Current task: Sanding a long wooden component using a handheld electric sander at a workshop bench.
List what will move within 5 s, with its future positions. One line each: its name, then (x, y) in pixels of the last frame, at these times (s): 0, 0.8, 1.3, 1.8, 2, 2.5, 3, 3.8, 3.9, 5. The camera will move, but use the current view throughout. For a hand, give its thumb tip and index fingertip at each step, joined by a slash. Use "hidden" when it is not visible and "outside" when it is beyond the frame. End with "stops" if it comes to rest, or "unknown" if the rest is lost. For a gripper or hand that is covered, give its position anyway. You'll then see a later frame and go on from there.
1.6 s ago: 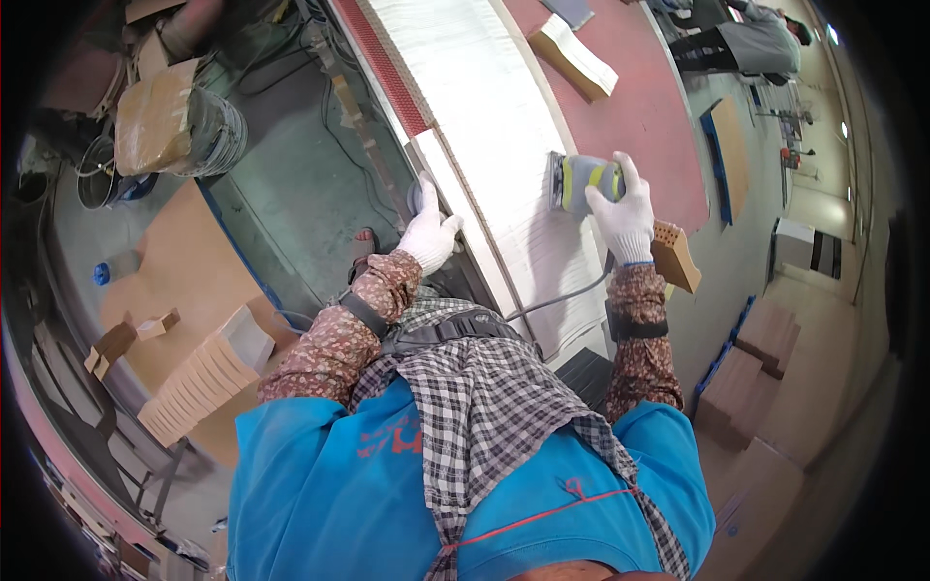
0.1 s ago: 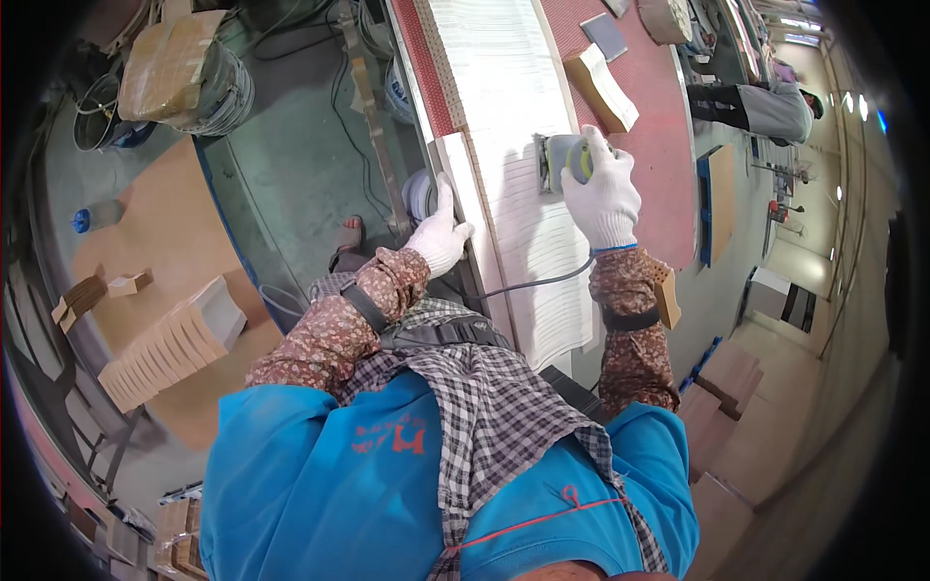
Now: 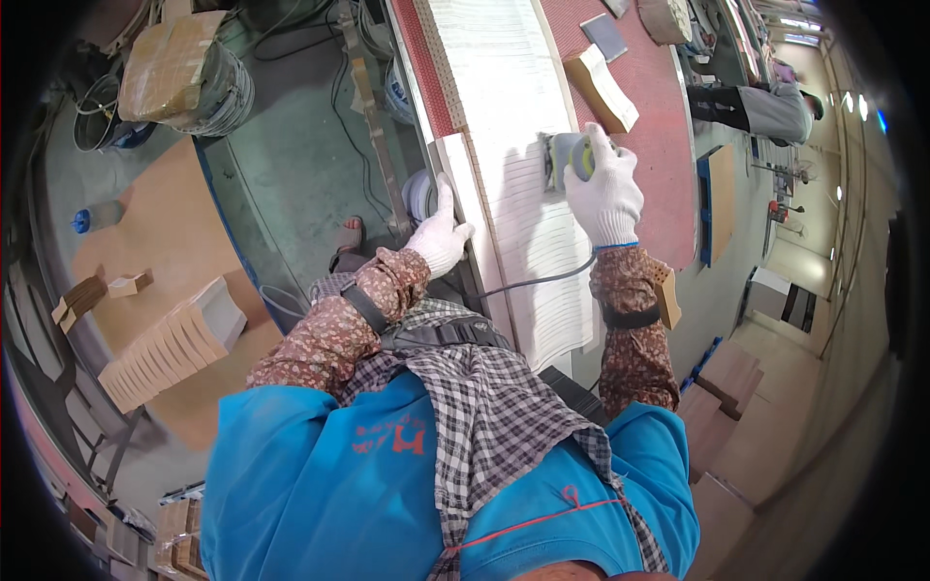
gray and green electric sander: (571, 161) (555, 160) (543, 163) (555, 157) (547, 160) (533, 159) (563, 150) (570, 138) (572, 135) (547, 144)
right hand: (572, 169)/(593, 125) (561, 168)/(582, 123) (553, 168)/(572, 119) (556, 167)/(574, 119) (551, 171)/(568, 121) (544, 171)/(560, 121) (564, 159)/(584, 115) (564, 150)/(581, 104) (566, 147)/(585, 103) (551, 156)/(568, 107)

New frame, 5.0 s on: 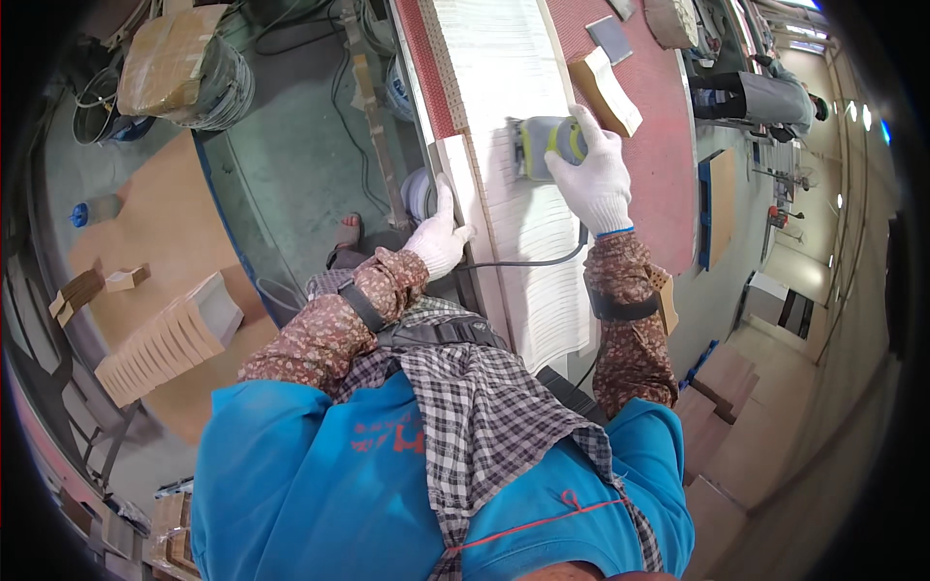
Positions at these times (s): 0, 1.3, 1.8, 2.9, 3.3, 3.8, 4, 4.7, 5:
gray and green electric sander: (549, 147) (538, 142) (549, 152) (545, 133) (540, 147) (560, 176) (563, 179) (583, 230) (582, 227)
right hand: (553, 158)/(571, 109) (546, 154)/(560, 104) (558, 162)/(573, 114) (549, 143)/(565, 94) (552, 153)/(568, 105) (562, 192)/(577, 143) (566, 196)/(586, 150) (578, 250)/(600, 212) (575, 246)/(596, 207)

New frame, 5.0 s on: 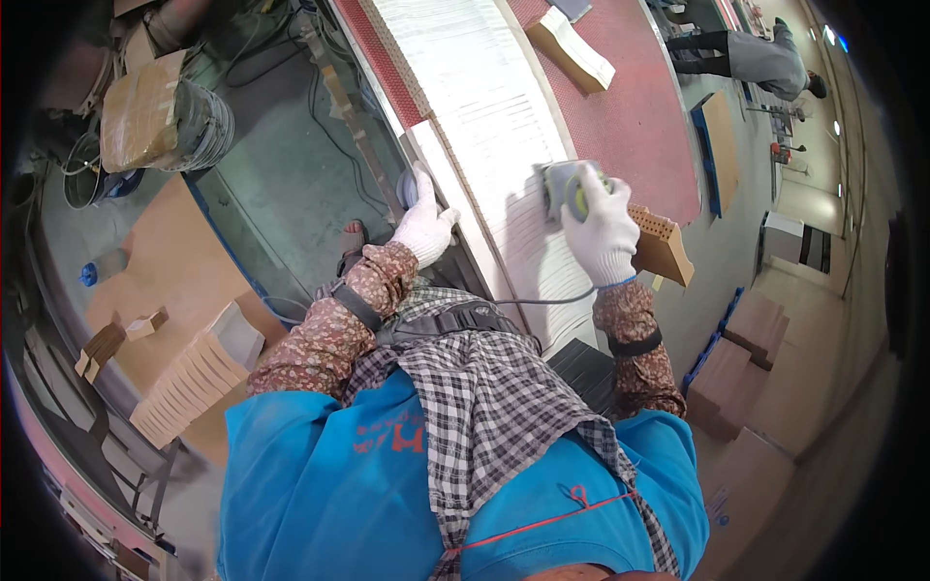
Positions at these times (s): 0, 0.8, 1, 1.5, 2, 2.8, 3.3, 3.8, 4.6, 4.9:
gray and green electric sander: (573, 190) (579, 175) (562, 182) (565, 170) (564, 161) (568, 187) (568, 248) (571, 281) (593, 242) (591, 239)
left hand: (456, 213)/(412, 169) (456, 213)/(411, 168) (457, 214)/(413, 168) (456, 215)/(413, 168) (456, 213)/(412, 167) (455, 214)/(412, 167) (453, 213)/(411, 167) (448, 208)/(404, 163) (484, 223)/(409, 177) (487, 228)/(411, 179)
right hand: (569, 211)/(583, 167) (572, 195)/(588, 152) (565, 199)/(578, 152) (564, 190)/(582, 142) (564, 179)/(581, 131) (565, 207)/(587, 159) (573, 269)/(589, 231) (576, 304)/(589, 274) (584, 259)/(603, 220) (583, 257)/(605, 220)

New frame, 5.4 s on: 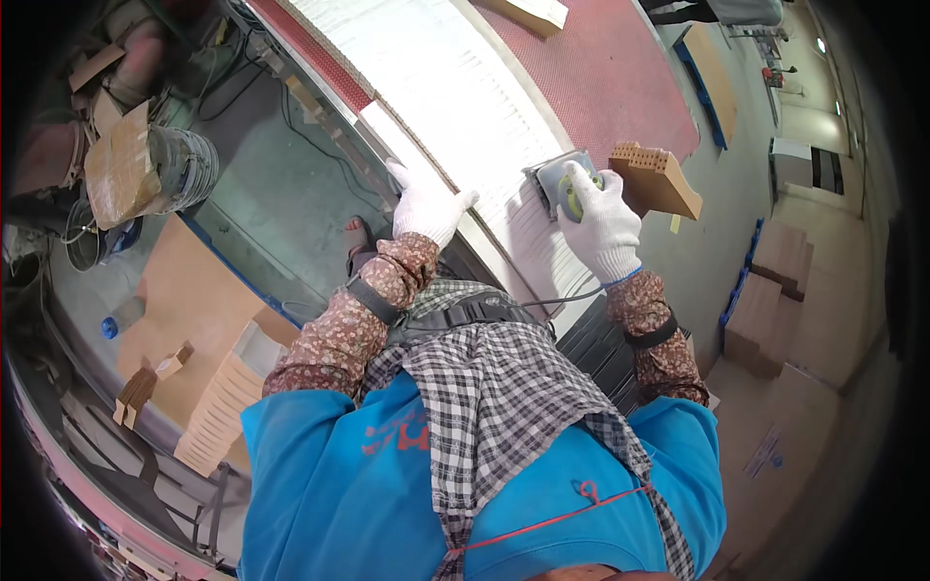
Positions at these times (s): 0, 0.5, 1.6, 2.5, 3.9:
gray and green electric sander: (567, 186) (572, 170) (563, 153) (553, 213) (588, 269)
left hand: (470, 196)/(384, 164) (474, 197)/(386, 166) (474, 195)/(384, 165) (472, 192)/(385, 163) (541, 293)/(529, 232)
right hand: (568, 204)/(574, 160) (567, 195)/(574, 151) (558, 176)/(567, 126) (562, 231)/(569, 186) (595, 280)/(605, 243)

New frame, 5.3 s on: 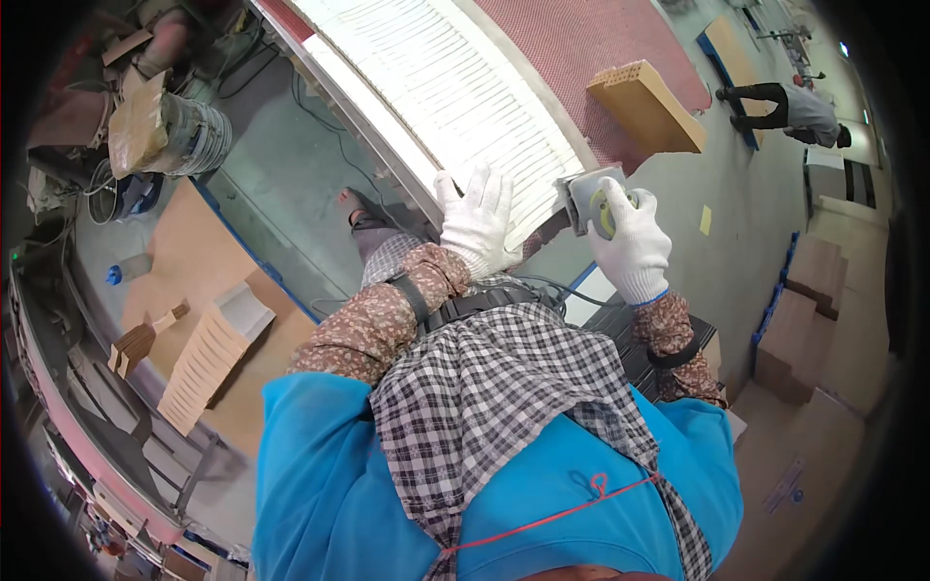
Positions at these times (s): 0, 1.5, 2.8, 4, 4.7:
gray and green electric sander: (594, 200) (589, 172) (574, 175) (574, 178) (561, 142)
left hand: (517, 246)/(504, 177) (518, 243)/(506, 177) (522, 252)/(481, 165) (517, 230)/(487, 171) (523, 234)/(476, 169)
right hand: (588, 238)/(595, 191) (583, 203)/(585, 152) (580, 198)/(586, 146) (580, 199)/(583, 147) (562, 160)/(564, 106)

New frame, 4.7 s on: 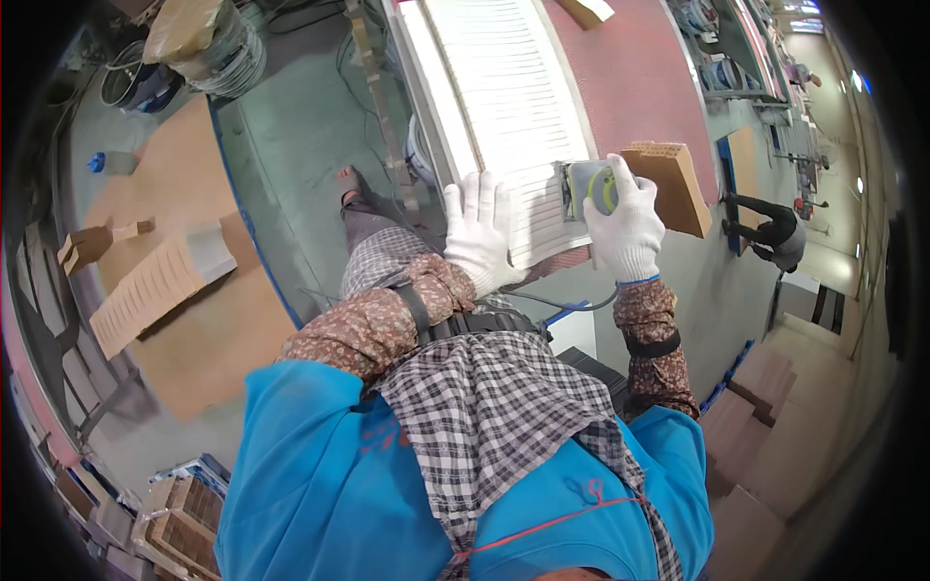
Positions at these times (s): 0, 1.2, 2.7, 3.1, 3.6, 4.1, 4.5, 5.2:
gray and green electric sander: (591, 189) (582, 136) (596, 114) (579, 89) (583, 93) (562, 84) (517, 84) (537, 54)
left hand: (525, 262)/(505, 186) (520, 203)/(512, 165) (538, 221)/(526, 178) (523, 203)/(515, 171) (526, 204)/(521, 175) (529, 203)/(521, 172) (525, 266)/(502, 203) (523, 283)/(496, 204)
right hand: (586, 205)/(606, 158) (598, 137)/(611, 100) (591, 93)/(597, 59) (580, 78)/(588, 43) (588, 82)/(598, 52) (576, 78)/(583, 47) (534, 84)/(545, 40) (541, 58)/(556, 15)

